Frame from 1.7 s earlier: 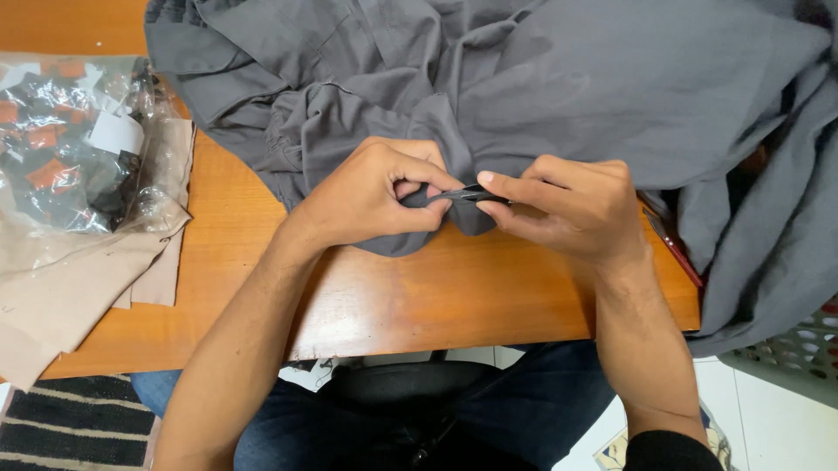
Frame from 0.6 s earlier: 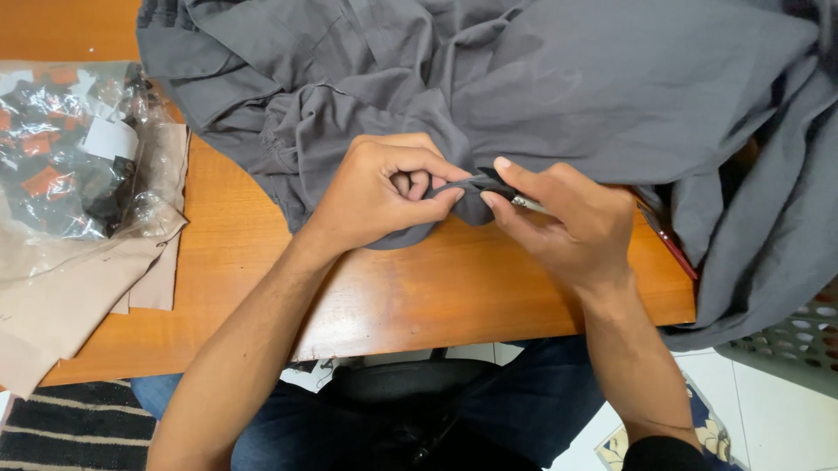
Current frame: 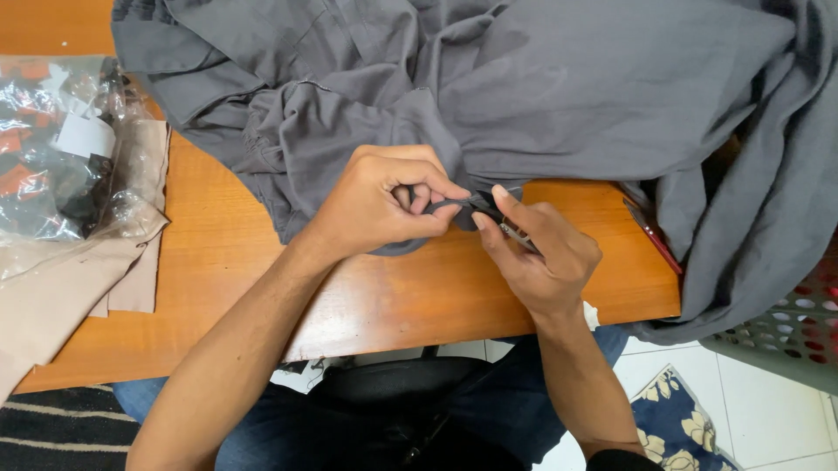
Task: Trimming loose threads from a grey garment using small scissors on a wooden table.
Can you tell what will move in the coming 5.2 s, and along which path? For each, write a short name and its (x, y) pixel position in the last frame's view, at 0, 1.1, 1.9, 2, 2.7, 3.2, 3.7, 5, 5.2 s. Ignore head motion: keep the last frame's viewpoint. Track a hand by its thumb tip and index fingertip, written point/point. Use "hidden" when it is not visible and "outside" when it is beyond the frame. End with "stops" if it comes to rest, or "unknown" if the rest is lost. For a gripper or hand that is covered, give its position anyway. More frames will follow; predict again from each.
small black thread scissors: (501, 220) (515, 227) (530, 224) (532, 226) (539, 202) (537, 204) (541, 203) (569, 211) (578, 226)
left hand: (456, 207)/(466, 197) (455, 207)/(464, 198) (470, 222)/(476, 203) (470, 217)/(473, 204) (463, 225)/(475, 217) (463, 228)/(472, 215) (462, 226)/(474, 216) (465, 222)/(473, 210) (466, 235)/(473, 216)
right hand: (484, 212)/(499, 192) (497, 215)/(508, 203) (485, 218)/(495, 207) (489, 219)/(497, 213) (506, 216)/(498, 192) (493, 222)/(487, 206) (497, 220)/(490, 206) (517, 211)/(521, 210) (522, 254)/(517, 208)

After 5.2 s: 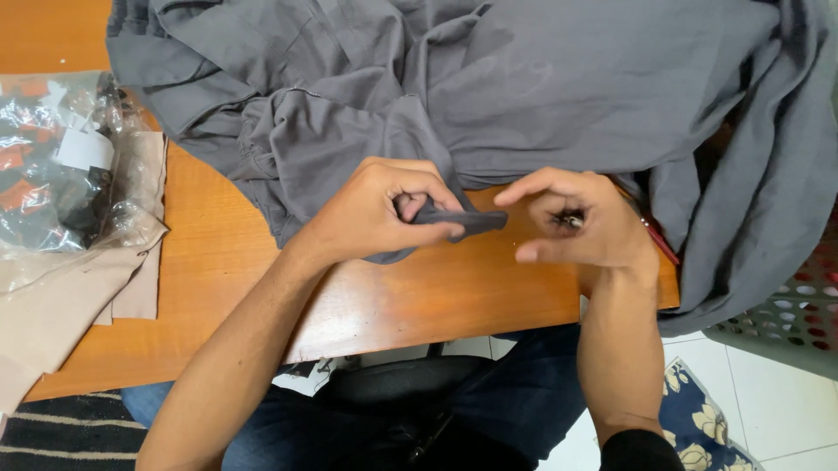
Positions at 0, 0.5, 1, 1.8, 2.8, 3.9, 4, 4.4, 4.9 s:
grey trousers: (495, 105) (496, 96) (513, 118) (505, 116) (503, 122) (476, 107) stops
small black thread scissors: (566, 218) (545, 206) (506, 225) (438, 219) (480, 232) (432, 186) (431, 187) (428, 187) (419, 185)
left hand: (454, 232)/(460, 213) (327, 153)/(313, 112) (347, 274)/(328, 211) (350, 226)/(344, 209) (340, 211)/(345, 220) (382, 188)/(395, 147) (382, 190)/(395, 147) (388, 195)/(399, 150) (391, 196)/(399, 149)
right hand: (511, 248)/(504, 203) (530, 223)/(535, 196) (473, 227)/(471, 200) (394, 247)/(413, 201) (453, 280)/(431, 200) (417, 185)/(412, 166) (415, 187)/(410, 164) (417, 184)/(410, 167) (418, 177)/(407, 164)

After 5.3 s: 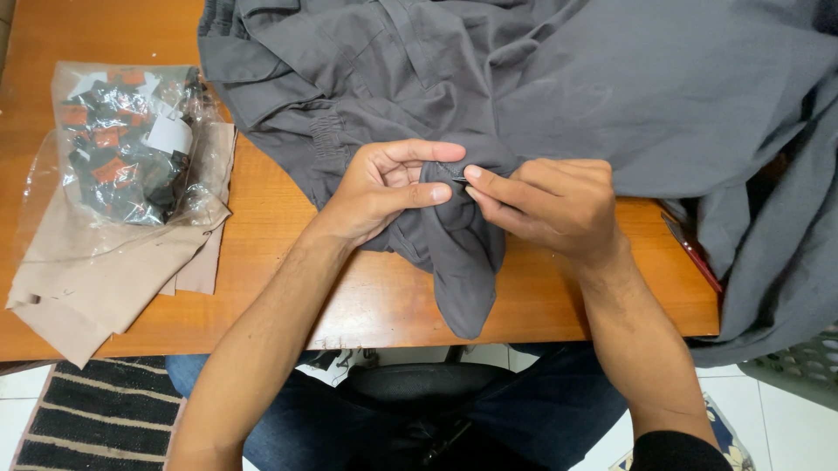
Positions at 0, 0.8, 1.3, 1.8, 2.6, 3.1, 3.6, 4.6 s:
left hand: (445, 195)/(455, 153) (444, 197)/(455, 153) (445, 198)/(455, 156) (447, 198)/(457, 154) (449, 199)/(456, 154) (450, 198)/(458, 153) (450, 200)/(457, 156) (447, 199)/(446, 182)

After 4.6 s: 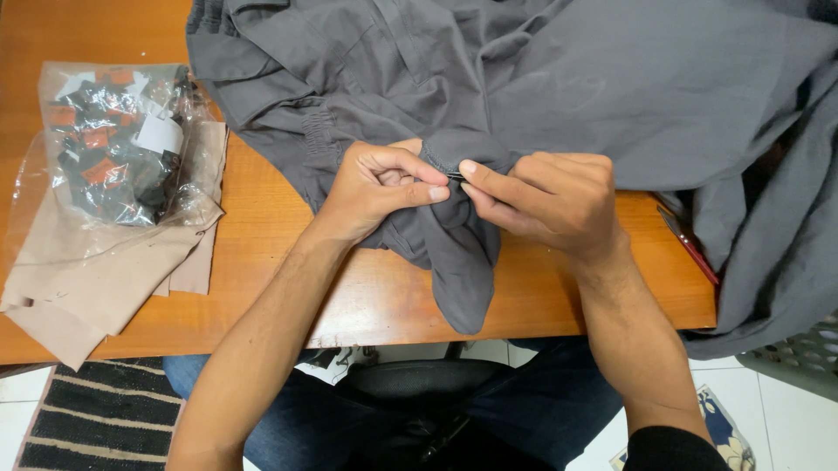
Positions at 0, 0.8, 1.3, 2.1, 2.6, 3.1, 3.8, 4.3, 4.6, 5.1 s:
grey trousers: (525, 114) (541, 114) (570, 111) (582, 112) (528, 98) stops
small black thread scissors: (477, 183) (528, 157) (547, 160) (572, 132) (544, 162) (492, 176) stops
left hand: (440, 195)/(439, 178) (424, 249)/(430, 237) (448, 225)/(451, 185) (477, 187)/(498, 143) (454, 190)/(458, 148) (452, 194)/(455, 157) (458, 190)/(458, 152) (459, 192)/(459, 155) stops
right hand: (479, 173)/(469, 163) (494, 172)/(502, 163) (481, 206)/(546, 183) (495, 182)/(556, 149) (515, 175)/(517, 127) (495, 172)/(486, 156) (493, 169)/(489, 161) (488, 170)/(489, 174) stops

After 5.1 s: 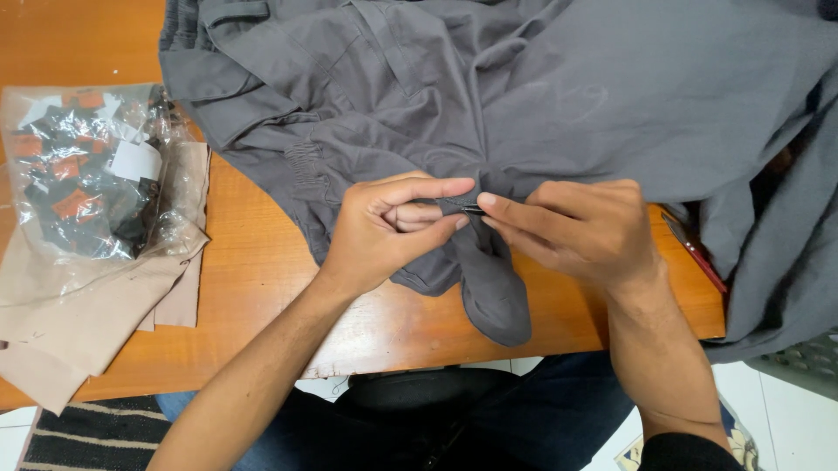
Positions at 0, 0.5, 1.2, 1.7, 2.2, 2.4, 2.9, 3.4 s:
grey trousers: (525, 126) (523, 125) (524, 125) (545, 124) (550, 129) stops
small black thread scissors: (491, 212) (489, 212) (496, 216) (674, 191) (566, 183) (589, 180) (587, 186) (647, 156)
left hand: (457, 224)/(460, 183) (458, 225)/(461, 184) (457, 224)/(461, 183) (464, 238)/(478, 157) (471, 216)/(472, 203) (443, 200)/(446, 190) (460, 210)/(463, 198) (398, 180)/(410, 153)
right hand: (494, 200)/(494, 207) (494, 199)/(486, 209) (495, 206)/(498, 221) (629, 236)/(591, 176) (519, 218)/(523, 210) (539, 218)/(544, 212) (519, 232)/(522, 180) (574, 176)/(587, 174)

